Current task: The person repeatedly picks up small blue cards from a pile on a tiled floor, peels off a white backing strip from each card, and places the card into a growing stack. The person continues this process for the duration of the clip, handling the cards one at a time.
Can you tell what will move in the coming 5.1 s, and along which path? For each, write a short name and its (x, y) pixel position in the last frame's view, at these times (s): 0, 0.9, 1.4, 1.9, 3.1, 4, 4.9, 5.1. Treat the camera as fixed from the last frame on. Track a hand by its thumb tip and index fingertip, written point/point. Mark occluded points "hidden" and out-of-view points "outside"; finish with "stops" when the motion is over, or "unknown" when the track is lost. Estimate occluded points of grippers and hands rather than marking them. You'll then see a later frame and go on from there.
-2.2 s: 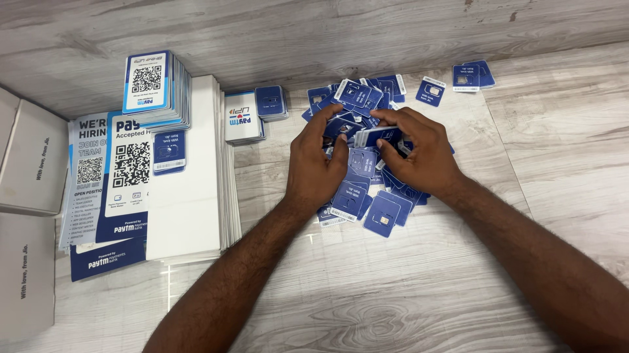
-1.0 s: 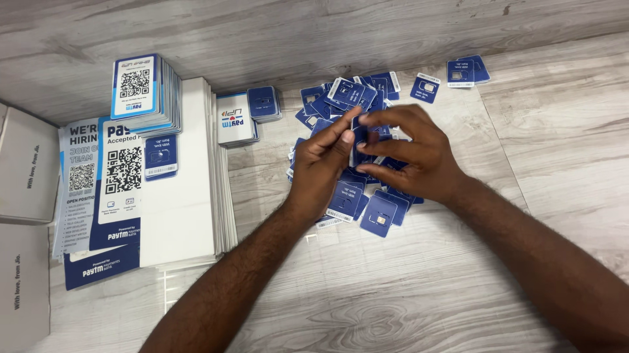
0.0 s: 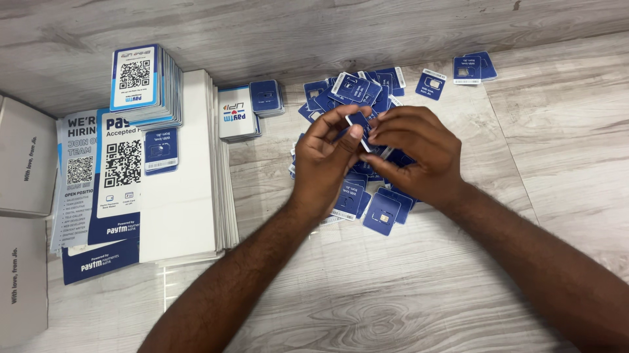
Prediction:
bunch of blue SIM cards: (362, 131) (464, 63) (475, 61) stops
bunch of blue SIM cards: hidden hidden hidden hidden hidden hidden (379, 141) (370, 129)
left hand: (357, 128)/(359, 107) (356, 143)/(366, 141) (356, 144)/(365, 144) (357, 143)/(366, 145) (355, 150)/(366, 151) (342, 123)/(339, 90) (364, 165)/(358, 109) (361, 139)/(355, 115)
right hand: (364, 154)/(374, 139) (464, 80)/(467, 79) (498, 66)/(489, 65) (487, 73)/(481, 74) (465, 69)/(510, 36) (365, 196)/(383, 131) (391, 129)/(402, 100) (398, 123)/(405, 102)

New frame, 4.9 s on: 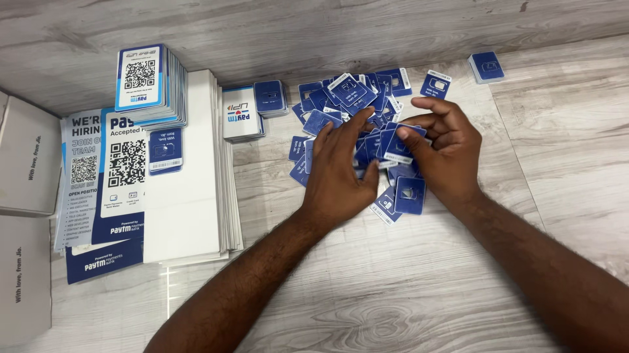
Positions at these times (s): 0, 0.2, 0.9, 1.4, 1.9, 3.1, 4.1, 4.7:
bunch of blue SIM cards: (389, 143) (380, 132) (383, 138) (385, 139) (390, 135) (379, 134) (388, 129) (374, 132)
left hand: (374, 167)/(369, 111) (371, 141)/(366, 117) (365, 147)/(370, 119) (375, 150)/(379, 117) (362, 138)/(374, 120) (373, 159)/(365, 101) (368, 142)/(362, 112) (365, 136)/(365, 99)
right hand: (401, 132)/(413, 103) (409, 126)/(417, 105) (396, 137)/(396, 120) (393, 136)/(388, 121) (402, 134)/(415, 96) (392, 131)/(389, 125) (391, 143)/(394, 123) (373, 174)/(374, 144)

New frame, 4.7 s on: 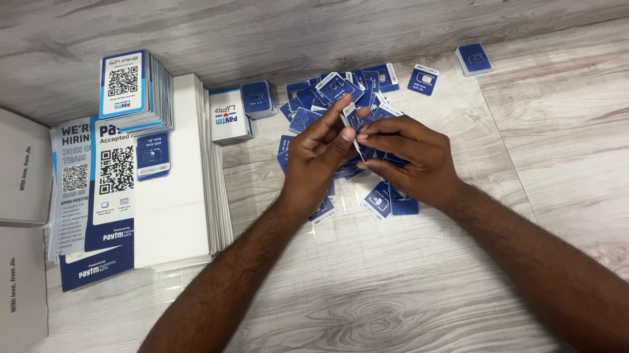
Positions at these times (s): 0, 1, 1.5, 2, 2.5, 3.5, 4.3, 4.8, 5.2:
bunch of blue SIM cards: (355, 128) (357, 133) (487, 44) (468, 57) (473, 61) stops
bunch of blue SIM cards: hidden hidden hidden hidden hidden hidden (354, 146) (376, 130) (380, 133)
left hand: (348, 132)/(348, 95) (351, 136)/(355, 110) (348, 133)/(360, 118) (353, 139)/(368, 137) (347, 136)/(361, 134) (325, 139)/(323, 114) (342, 155)/(342, 101) (346, 150)/(346, 104) (371, 157)/(360, 106)
right hand: (359, 170)/(358, 140) (361, 158)/(371, 145) (501, 58)/(500, 63) (492, 66)/(482, 66) (492, 48)/(500, 36) (459, 81)/(500, 32) (346, 170)/(346, 125) (374, 139)/(355, 113) (384, 130)/(360, 112)

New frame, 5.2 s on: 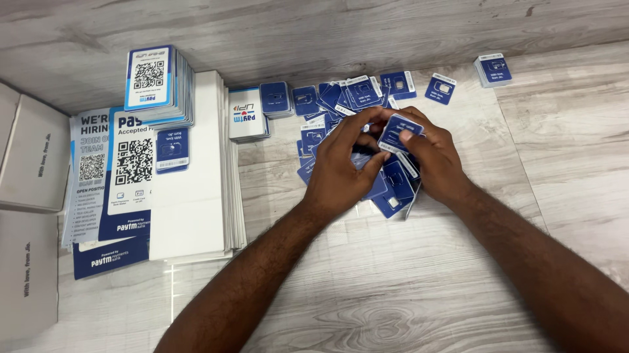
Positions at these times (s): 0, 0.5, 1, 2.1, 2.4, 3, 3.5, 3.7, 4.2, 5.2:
bunch of blue SIM cards: (399, 134) (383, 126) (375, 120) (382, 122) (377, 129) (384, 140) (384, 143) (382, 137) (407, 104) (489, 68)
left hand: (389, 157)/(382, 107) (373, 134)/(368, 113) (361, 130)/(362, 104) (367, 126)/(367, 91) (362, 121)/(371, 92) (374, 132)/(376, 107) (373, 135)/(378, 107) (371, 129)/(379, 105) (360, 123)/(365, 103) (369, 138)/(380, 132)
right hand: (403, 132)/(380, 114) (391, 130)/(387, 117) (390, 133)/(393, 102) (391, 139)/(390, 129) (382, 149)/(381, 136) (380, 175)/(384, 136) (385, 170)/(385, 148) (381, 163)/(383, 141) (422, 110)/(430, 119) (513, 77)/(496, 74)

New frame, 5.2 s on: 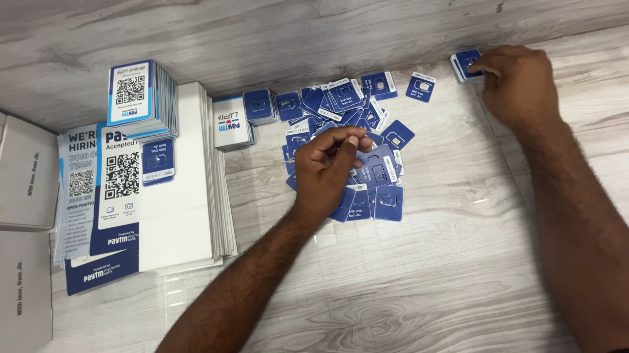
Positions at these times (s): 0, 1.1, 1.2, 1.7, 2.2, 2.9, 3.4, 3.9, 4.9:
bunch of blue SIM cards: hidden hidden hidden hidden (365, 122) (369, 123) (362, 136) (356, 140) (356, 142)
left hand: (352, 139)/(363, 133) (353, 141)/(362, 135) (351, 141)/(362, 134) (340, 138)/(349, 123) (350, 148)/(347, 111) (354, 141)/(347, 108) (343, 141)/(351, 110) (339, 145)/(349, 109) (345, 145)/(357, 104)
right hand: (493, 70)/(476, 68) (458, 68)/(516, 29) (458, 67)/(520, 27) (452, 70)/(497, 30) (354, 135)/(363, 95) (374, 131)/(372, 108) (356, 142)/(353, 119) (360, 146)/(355, 127) (354, 152)/(356, 131)

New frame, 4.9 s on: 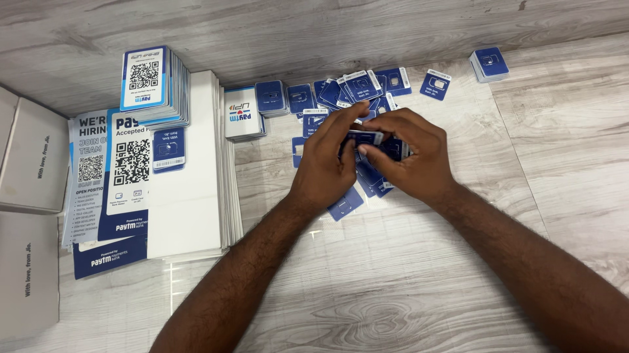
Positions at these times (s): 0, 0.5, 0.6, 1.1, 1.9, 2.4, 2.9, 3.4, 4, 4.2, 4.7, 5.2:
bunch of blue SIM cards: (367, 137) (374, 124) (377, 120) (367, 130) (372, 139) (370, 139) (372, 115) (492, 59) stops
left hand: (355, 139)/(370, 98) (361, 134)/(348, 94) (368, 134)/(352, 96) (357, 131)/(358, 100) (364, 135)/(358, 98) (367, 139)/(360, 100) (359, 125)/(360, 102) (356, 128)/(362, 122) (317, 136)/(317, 99) (319, 131)/(311, 94) (359, 139)/(346, 89) (359, 135)/(356, 105)
right hand: (364, 147)/(368, 125) (381, 128)/(388, 105) (385, 128)/(396, 105) (360, 166)/(367, 126) (368, 171)/(374, 122) (368, 171)/(381, 103) (385, 128)/(393, 132) (504, 73)/(505, 67) (426, 104)/(439, 81) (340, 193)/(348, 114) (363, 152)/(368, 105) (367, 135)/(374, 113)

